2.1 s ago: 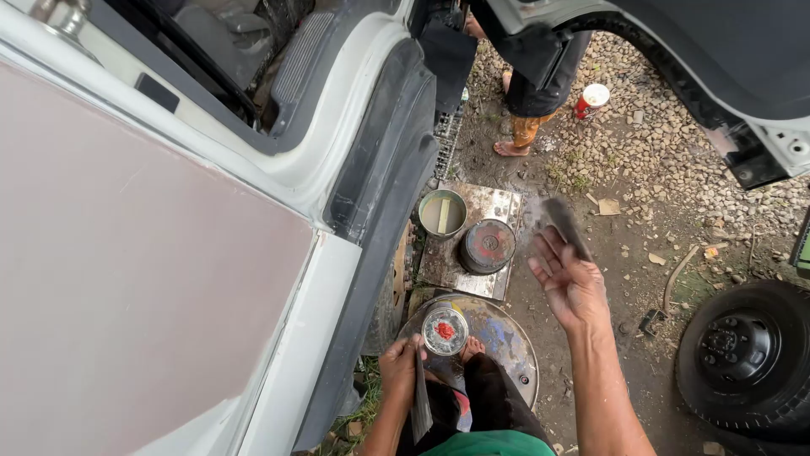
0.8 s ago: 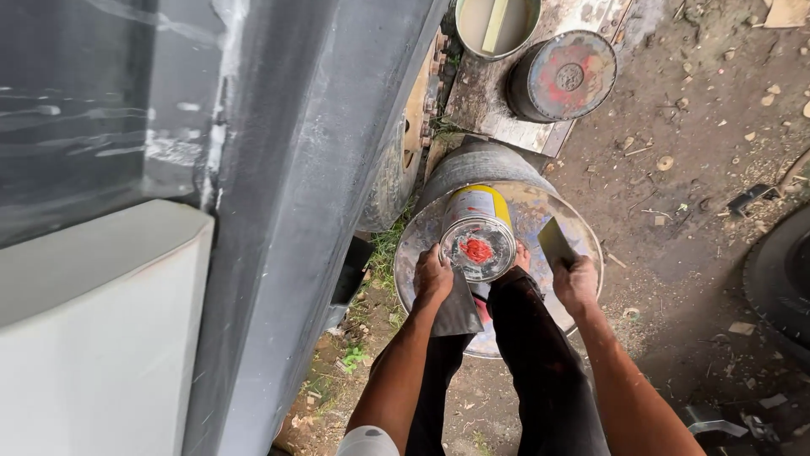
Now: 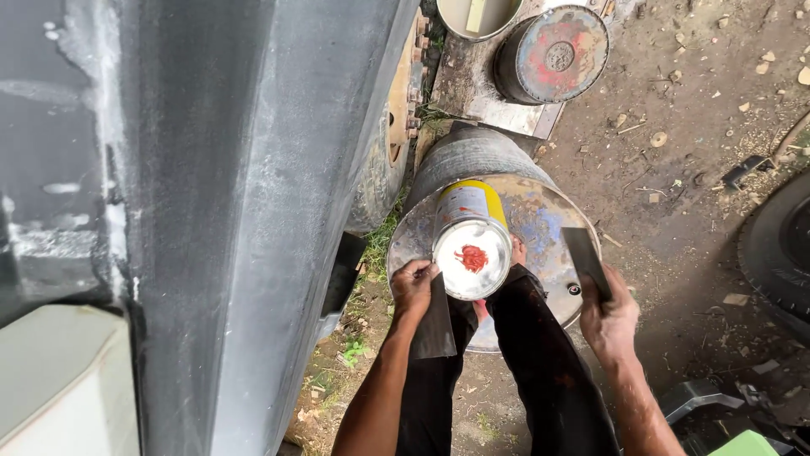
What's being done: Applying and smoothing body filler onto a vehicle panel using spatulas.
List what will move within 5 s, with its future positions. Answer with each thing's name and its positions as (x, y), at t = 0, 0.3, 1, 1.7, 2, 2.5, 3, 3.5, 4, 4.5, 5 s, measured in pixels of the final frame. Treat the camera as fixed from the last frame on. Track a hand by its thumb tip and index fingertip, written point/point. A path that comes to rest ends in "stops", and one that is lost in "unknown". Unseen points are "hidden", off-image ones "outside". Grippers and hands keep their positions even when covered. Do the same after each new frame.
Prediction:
rectangular metal spatula: (434, 323) (408, 303) (416, 308) (421, 314) (421, 317) (424, 315) (424, 329) (405, 339) (438, 338) (475, 357) (627, 181)
rectangular metal spatula: (586, 263) (531, 277) hidden hidden hidden hidden (483, 278) (510, 323) (562, 411) outside hidden
round metal can lid with red paste: (472, 258) (427, 230) (411, 221) (410, 224) (401, 225) (407, 223) (413, 232) (424, 261) (462, 279) (463, 265) (463, 265)
left hand: (435, 266)/(431, 264) (412, 252)/(417, 253) (406, 257)/(413, 257) (408, 264)/(416, 264) (407, 265)/(415, 263) (409, 263)/(416, 262) (406, 270)/(413, 271) (393, 281)/(392, 279) (427, 281)/(423, 280) (439, 285)/(444, 289) (514, 70)/(503, 125)
right hand: (590, 273)/(596, 259) (538, 292)/(535, 272) (448, 262)/(449, 245) (445, 250)/(447, 237) (449, 254)/(450, 241) (444, 255)/(449, 246) (483, 293)/(485, 295) (519, 349)/(513, 319) (570, 437)/(568, 406) outside unknown

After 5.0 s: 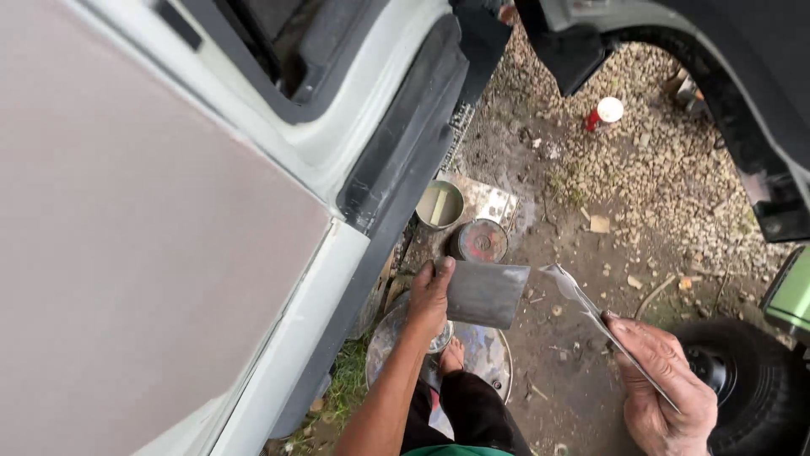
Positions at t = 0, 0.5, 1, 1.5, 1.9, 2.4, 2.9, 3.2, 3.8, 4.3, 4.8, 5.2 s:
rectangular metal spatula: (485, 294) (468, 306) (512, 279) (627, 270) (670, 287) (703, 321) (689, 326) (676, 334) (564, 291) (567, 292) (560, 270) (450, 288)
rectangular metal spatula: (607, 329) (645, 360) (768, 438) outside outside outside outside (780, 405) (809, 318) (689, 304) (683, 311) (615, 305)
left hand: (448, 263)/(449, 275) (449, 288)/(455, 280) (499, 276)/(494, 246) (600, 275)/(590, 229) (615, 280)/(628, 250) (657, 312)/(663, 320) (631, 312)/(640, 312) (626, 325)/(638, 329) (512, 287)/(527, 253) (521, 277)/(538, 249) (518, 264)/(519, 236) (407, 292)/(417, 265)
right hand: (615, 353)/(619, 330) (655, 396)/(669, 362) outside/(799, 449) outside outside outside (784, 453)/outside (771, 426)/(780, 385) (778, 349)/(793, 290) (721, 310)/(700, 282) (691, 354)/(674, 324) (668, 304)/(635, 283)

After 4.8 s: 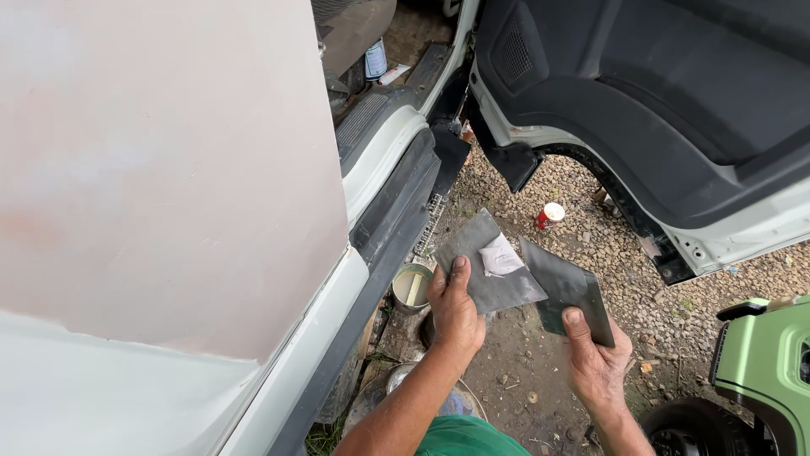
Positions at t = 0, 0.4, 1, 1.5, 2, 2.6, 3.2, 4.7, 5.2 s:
rectangular metal spatula: (489, 266) (418, 276) (394, 419) outside outside outside (400, 395) outside (396, 436)
rectangular metal spatula: (566, 291) (533, 306) (492, 395) (468, 429) (454, 429) (451, 428) (472, 399) (455, 429) (461, 424)
left hand: (461, 259)/(463, 247) (389, 276)/(395, 263) (375, 405)/(384, 397) (375, 441)/(384, 431) outside outside (382, 387)/(385, 382) outside (379, 430)/(385, 425)
right hand: (572, 315)/(565, 306) (563, 297)/(545, 292) (496, 404)/(496, 394) (461, 441)/(458, 423) (449, 439)/(444, 420) (449, 440)/(440, 425) (479, 412)/(463, 392) (449, 439)/(444, 426) (474, 436)/(457, 417)

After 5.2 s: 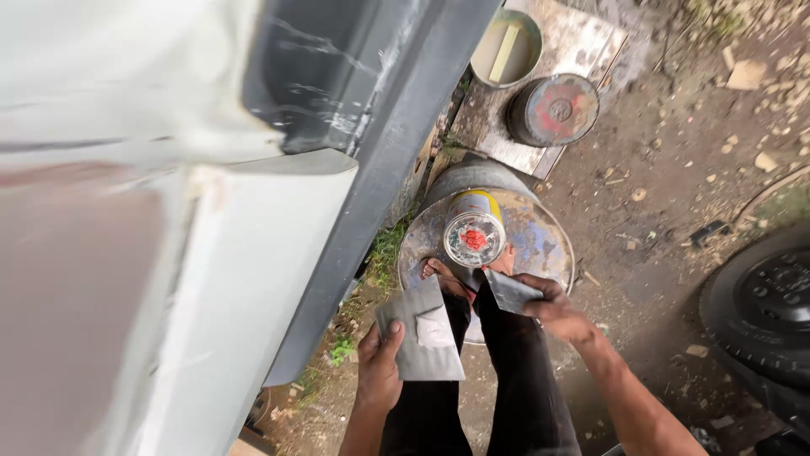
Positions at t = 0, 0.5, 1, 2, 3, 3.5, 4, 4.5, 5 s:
rectangular metal spatula: (421, 333) (506, 337) (499, 409) (475, 439) outside outside outside outside outside
rectangular metal spatula: (513, 293) (738, 397) outside outside outside outside outside outside outside
left hand: (399, 325)/(408, 313) (477, 311)/(498, 287) (445, 365)/(478, 339) (411, 387)/(457, 349) (402, 430)/(445, 409) outside/(396, 453) outside/(366, 417) outside outside/(325, 449)
right hand: (526, 311)/(509, 283) (743, 438)/(712, 376) outside outside outside outside outside outside outside

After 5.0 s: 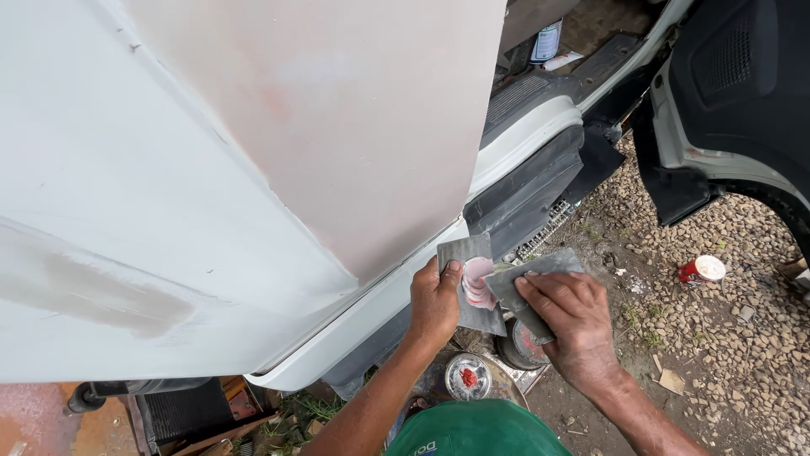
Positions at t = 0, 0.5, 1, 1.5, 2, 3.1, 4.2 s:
rectangular metal spatula: (471, 282) (469, 277) (470, 264) (474, 277) (468, 273) (483, 280) (510, 218)
rectangular metal spatula: (538, 290) (533, 300) (513, 304) (522, 288) (529, 264) (521, 265) (598, 267)
left hand: (459, 262)/(471, 267) (455, 258)/(468, 262) (457, 257)/(468, 260) (461, 255)/(470, 265) (455, 256)/(468, 259) (476, 241)/(480, 263) (486, 201)/(491, 188)
right hand: (525, 317)/(520, 282) (528, 313)/(529, 285) (509, 335)/(502, 294) (517, 315)/(501, 279) (513, 297)/(505, 261) (525, 297)/(503, 268) (603, 283)/(625, 252)

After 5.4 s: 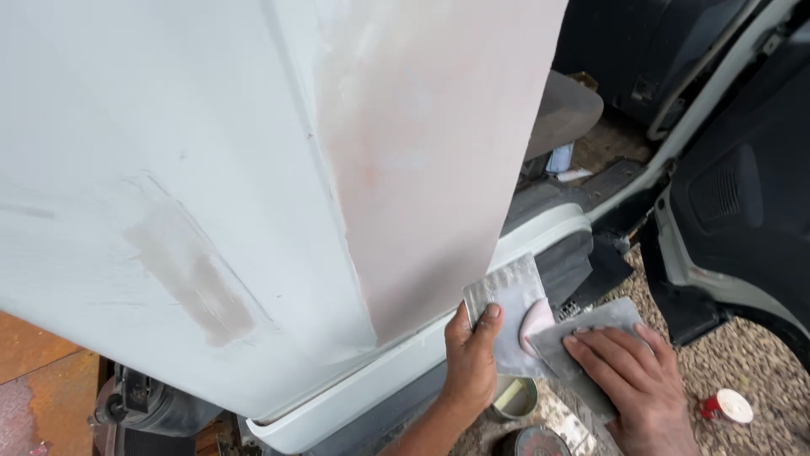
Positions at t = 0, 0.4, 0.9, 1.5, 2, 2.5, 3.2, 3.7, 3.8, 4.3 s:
rectangular metal spatula: (510, 317) (504, 308) (500, 297) (508, 313) (522, 318) (516, 322) (513, 329) (539, 340) (545, 343) (558, 368)
rectangular metal spatula: (590, 352) (574, 311) (576, 307) (577, 303) (604, 338) (589, 354) (588, 382) (611, 395) (616, 408) (652, 411)
left hand: (495, 304)/(499, 291) (493, 311)/(494, 283) (495, 304)/(493, 284) (497, 309)/(505, 292) (509, 300)/(519, 306) (502, 306)/(515, 306) (507, 315)/(515, 311) (535, 332)/(540, 317) (542, 339)/(548, 322) (554, 351)/(565, 340)
right hand: (585, 370)/(580, 328) (573, 334)/(562, 314) unknown

